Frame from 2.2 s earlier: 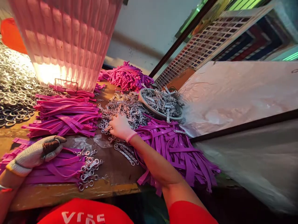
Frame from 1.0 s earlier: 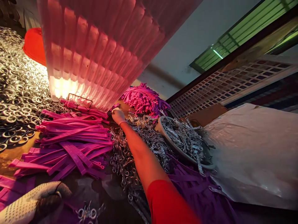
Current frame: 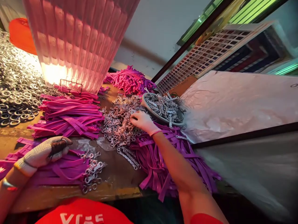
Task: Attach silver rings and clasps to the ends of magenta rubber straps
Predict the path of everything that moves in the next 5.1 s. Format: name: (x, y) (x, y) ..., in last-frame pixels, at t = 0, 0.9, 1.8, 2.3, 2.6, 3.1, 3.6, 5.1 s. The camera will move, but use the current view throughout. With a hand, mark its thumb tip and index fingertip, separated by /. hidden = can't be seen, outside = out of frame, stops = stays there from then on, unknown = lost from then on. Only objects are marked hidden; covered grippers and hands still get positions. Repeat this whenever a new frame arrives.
magenta rubber strap: (74, 124) (74, 124) (74, 124) (74, 124) (74, 124) (74, 124) (74, 124) (74, 190)
silver metal clasp: hidden (111, 135) (94, 153) (78, 171) (79, 156) (80, 136) (78, 139) (78, 164)
left hand: (69, 144)/(71, 143) (61, 169)/(69, 172) unknown
right hand: (132, 119)/(131, 121) (110, 134)/(110, 134) (76, 172)/(71, 160) (80, 173)/(75, 162) (77, 172)/(79, 175) (82, 135)/(83, 142) (78, 138)/(80, 147) (78, 169)/(78, 155)

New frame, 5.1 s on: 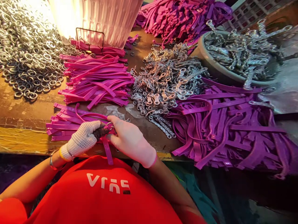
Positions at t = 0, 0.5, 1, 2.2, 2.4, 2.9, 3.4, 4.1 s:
magenta rubber strap: hidden hidden hidden hidden hidden (113, 85) (106, 102) (90, 136)
silver metal clasp: (109, 127) (109, 134) hidden hidden hidden hidden hidden hidden
silver metal clasp: hidden hidden (142, 102) (109, 129) (106, 130) (126, 119) (123, 122) (97, 154)
left hand: (105, 129)/(105, 133) (95, 136)/(98, 142) (87, 113)/(93, 113) (106, 129)/(103, 119) (107, 127)/(106, 121) (110, 96)/(116, 91) unknown
right hand: (109, 131)/(107, 119) (107, 137)/(114, 135) (142, 106)/(140, 103) (109, 132)/(106, 125) (107, 132)/(109, 137) (124, 120)/(119, 122) (123, 118)/(118, 128) (98, 153)/(95, 156)

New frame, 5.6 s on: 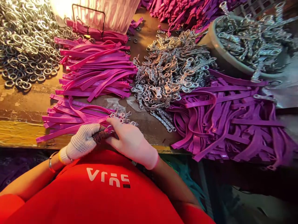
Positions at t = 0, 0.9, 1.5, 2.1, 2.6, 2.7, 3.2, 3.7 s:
magenta rubber strap: hidden hidden hidden hidden hidden hidden (90, 90) (83, 104)
silver metal clasp: hidden (139, 101) (137, 97) (109, 117) (103, 120) (107, 119) (115, 120) (113, 120)
left hand: (107, 133)/(103, 138) (82, 109)/(84, 103) (97, 115)/(97, 103) (107, 121)/(103, 109) (102, 115)/(101, 113) (98, 108)/(100, 108) (82, 96)/(84, 91) (84, 109)/(83, 100)
right hand: (108, 135)/(107, 123) (134, 105)/(138, 106) (141, 99)/(137, 96) (109, 120)/(106, 111) (103, 123)/(107, 128) (105, 121)/(106, 128) (114, 124)/(111, 126) (114, 128)/(108, 122)

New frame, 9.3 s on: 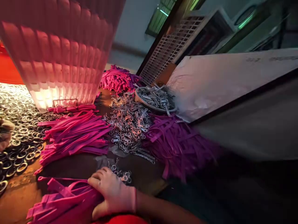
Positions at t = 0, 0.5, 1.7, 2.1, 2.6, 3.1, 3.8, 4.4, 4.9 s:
handful of silver rings: hidden hidden hidden (84, 200) (87, 192) (76, 199) (95, 205) (99, 205) (97, 185)
silver metal clasp: hidden hidden hidden hidden (96, 180) (100, 174) (101, 177) (104, 180) (107, 173)
right hand: (93, 207)/(90, 183) (117, 129)/(117, 125) (103, 192)/(92, 191) (98, 189)/(86, 190) (99, 180)/(95, 171) (98, 176)/(95, 167) (102, 182)/(96, 175) (106, 181)/(106, 188) (108, 174)/(104, 174)

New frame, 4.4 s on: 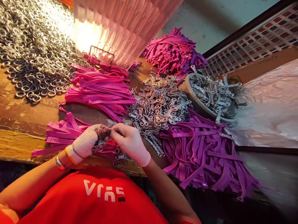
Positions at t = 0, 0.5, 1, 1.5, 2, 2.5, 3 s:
handful of silver rings: (100, 143) (103, 131) (98, 132) (102, 129) (94, 137) (94, 144) (96, 149)
silver metal clasp: (111, 130) (117, 126) (133, 104) hidden hidden hidden hidden
left hand: (112, 131)/(108, 136) (108, 120)/(110, 121) (105, 122)/(108, 119) (105, 114)/(113, 119) (104, 126)/(110, 124) (109, 132)/(111, 132) (113, 138)/(108, 146)
right hand: (112, 132)/(110, 136) (118, 126)/(113, 126) (133, 107)/(129, 107) (133, 111)/(130, 113) (112, 143)/(110, 143) (112, 148)/(109, 147) (114, 148)/(109, 145)

